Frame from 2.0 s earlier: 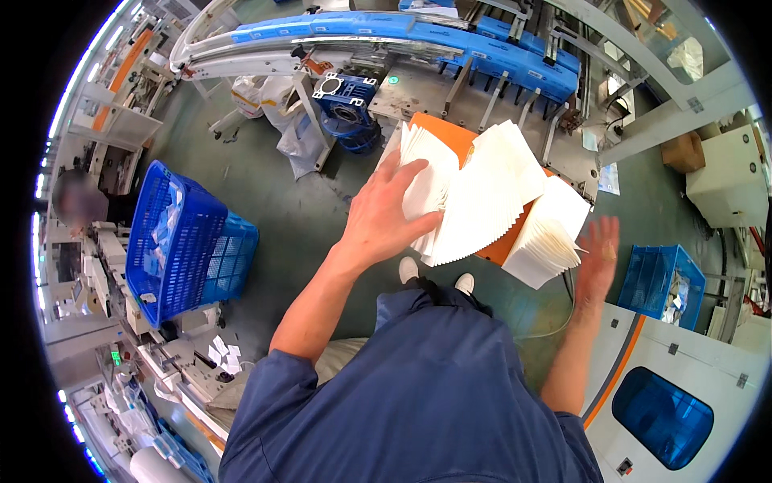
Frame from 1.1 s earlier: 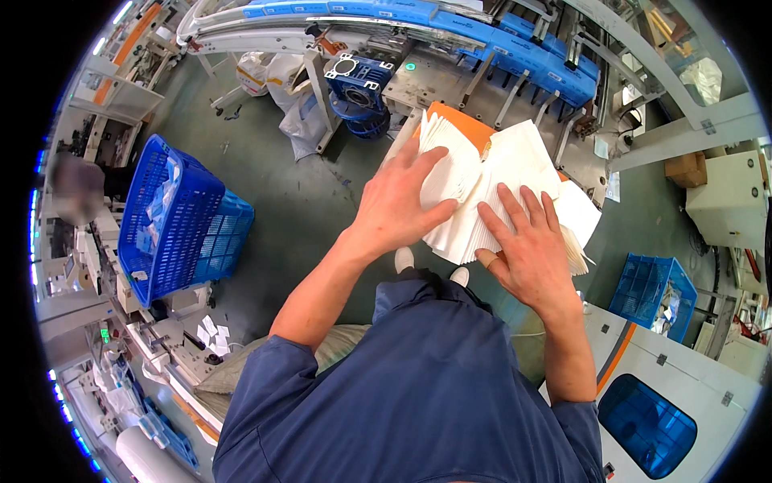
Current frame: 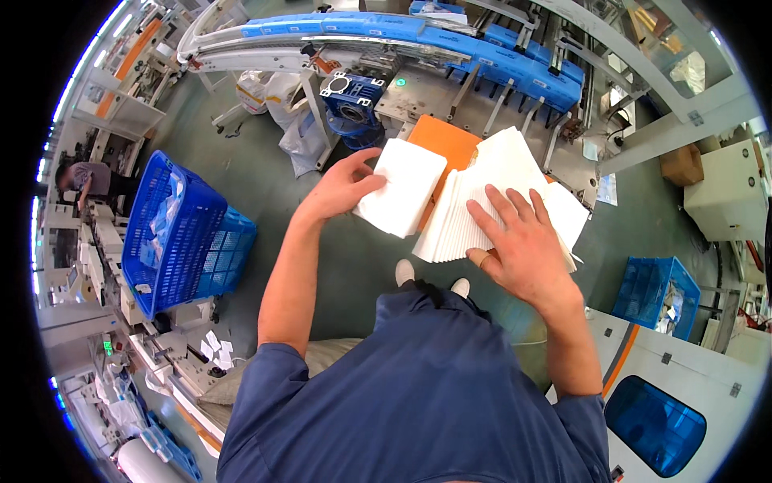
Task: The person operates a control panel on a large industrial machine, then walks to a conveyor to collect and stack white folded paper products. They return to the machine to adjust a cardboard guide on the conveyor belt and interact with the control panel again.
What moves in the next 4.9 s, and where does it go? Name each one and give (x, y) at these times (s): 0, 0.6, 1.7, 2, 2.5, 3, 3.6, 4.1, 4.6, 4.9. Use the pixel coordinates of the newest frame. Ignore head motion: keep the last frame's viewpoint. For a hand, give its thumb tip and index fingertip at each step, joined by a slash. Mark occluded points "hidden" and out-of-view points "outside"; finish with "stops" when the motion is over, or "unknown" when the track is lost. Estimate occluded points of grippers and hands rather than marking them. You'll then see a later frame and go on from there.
stack of white folded paper towels: (480, 198) (473, 198) (470, 193) (459, 213) (469, 220) (466, 240) (481, 207) (490, 197) (482, 193) (499, 212)
left hand: (382, 181)/(380, 155) (420, 264)/(405, 235) (494, 243)/(448, 203) (473, 252)/(434, 220) (451, 253)/(439, 221) (469, 266)/(411, 231) (471, 212)/(417, 188) (483, 200)/(449, 176) (445, 241)/(422, 220) (478, 264)/(464, 238)
right hand: (477, 249)/(478, 204) (521, 138)/(525, 144) (486, 186)/(482, 154) (505, 189)/(486, 169) (487, 207)/(470, 149) (483, 231)/(477, 156) (507, 144)/(496, 132) (498, 186)/(488, 167) (474, 229)/(471, 178) (569, 202)/(594, 158)

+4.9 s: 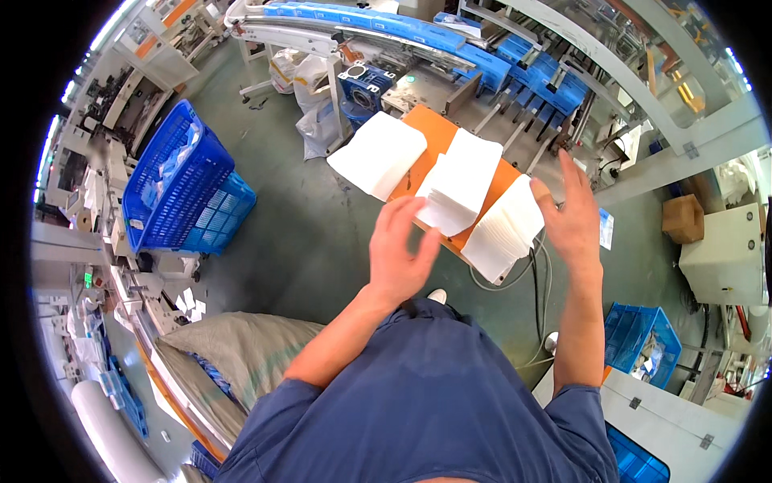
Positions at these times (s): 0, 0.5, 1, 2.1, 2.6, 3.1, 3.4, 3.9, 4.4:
stack of white folded paper towels: (460, 181) (451, 184) (427, 192) (427, 192) (427, 192) (427, 192) hidden hidden hidden
stack of white folded paper towels: (505, 228) (498, 225) (493, 203) (475, 224) (475, 224) (475, 224) hidden hidden hidden
left hand: (432, 228)/(423, 199) (462, 206)/(463, 170) (474, 264)/(489, 236) (367, 353)/(363, 350) (442, 354)/(437, 349) (492, 295)/(484, 295) (562, 234)/(554, 231) (632, 220)/(628, 217) (682, 231)/(678, 228)
right hand: (534, 188)/(566, 153) (508, 223)/(544, 195) (490, 236)/(524, 196) (513, 330)/(518, 326) (555, 373)/(555, 373) (608, 331)/(607, 328) (603, 340)/(598, 344) (657, 305)/(652, 308) (683, 310)/(679, 311)

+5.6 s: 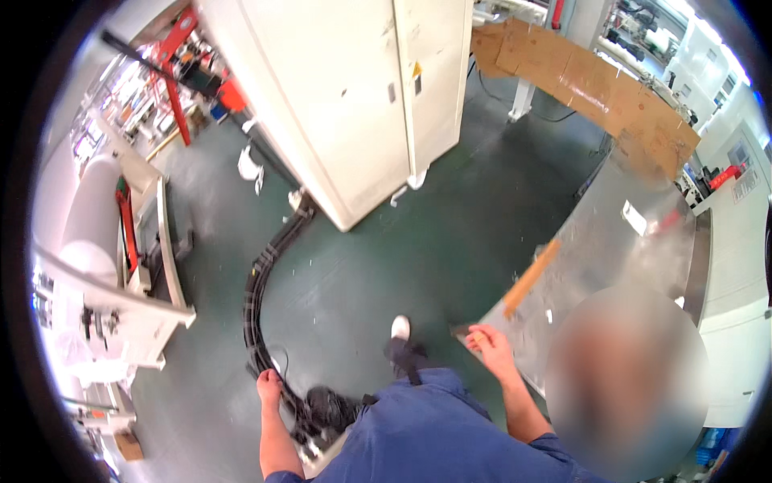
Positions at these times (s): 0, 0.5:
left hand: (276, 378)/(280, 383) (319, 290)/(318, 294)
right hand: (474, 337)/(469, 332) (417, 160)/(420, 157)

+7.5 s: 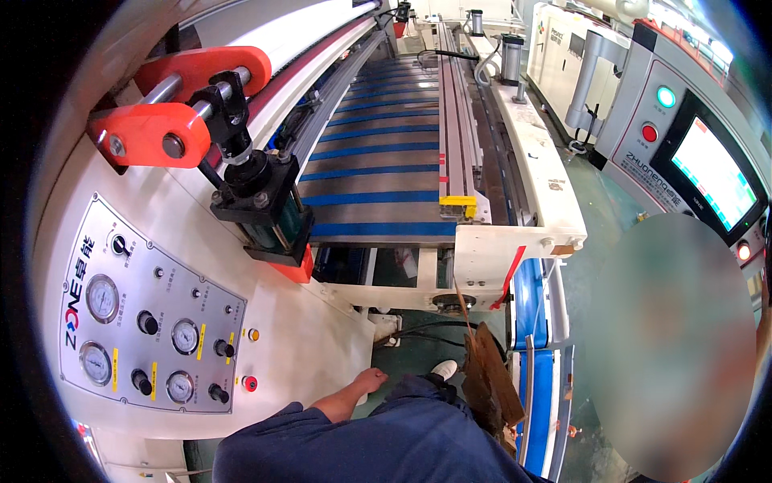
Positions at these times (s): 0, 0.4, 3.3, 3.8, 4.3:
left hand: (388, 378)/(382, 379) (385, 377)/(380, 381) (438, 352)/(434, 357) (407, 358)/(402, 359) (358, 400)/(354, 404)

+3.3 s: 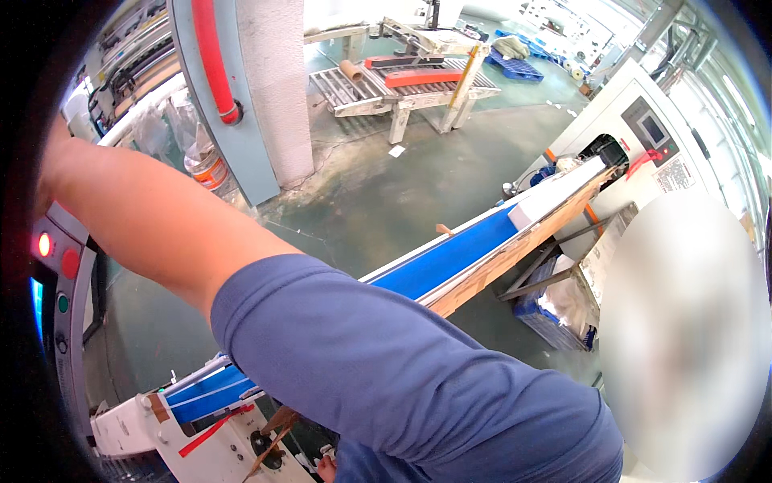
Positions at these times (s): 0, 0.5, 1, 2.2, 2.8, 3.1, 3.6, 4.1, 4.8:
left hand: (312, 436)/(318, 437) (335, 459)/(341, 460) (403, 465)/(409, 463) (352, 474)/(359, 470) (364, 471)/(369, 470) (354, 475)/(360, 472) (360, 468)/(367, 466) stops

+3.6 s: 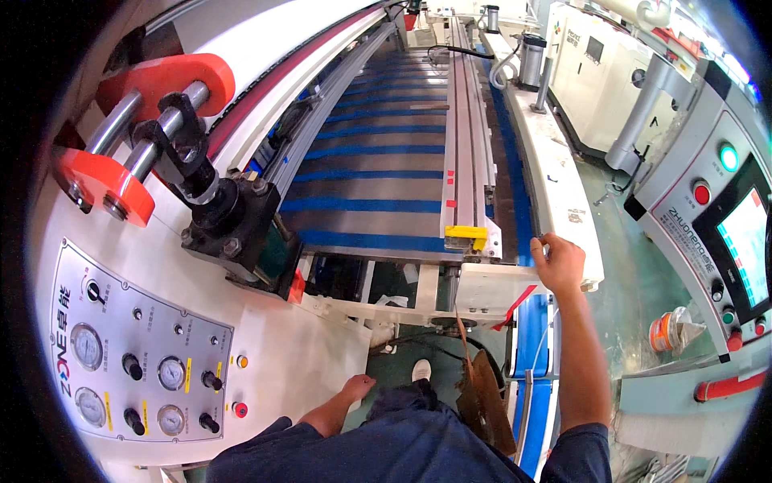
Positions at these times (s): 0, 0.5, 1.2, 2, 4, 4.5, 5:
left hand: (375, 382)/(371, 384) (374, 385)/(371, 389) (375, 387)/(372, 389) (377, 388)/(371, 391) outside outside outside

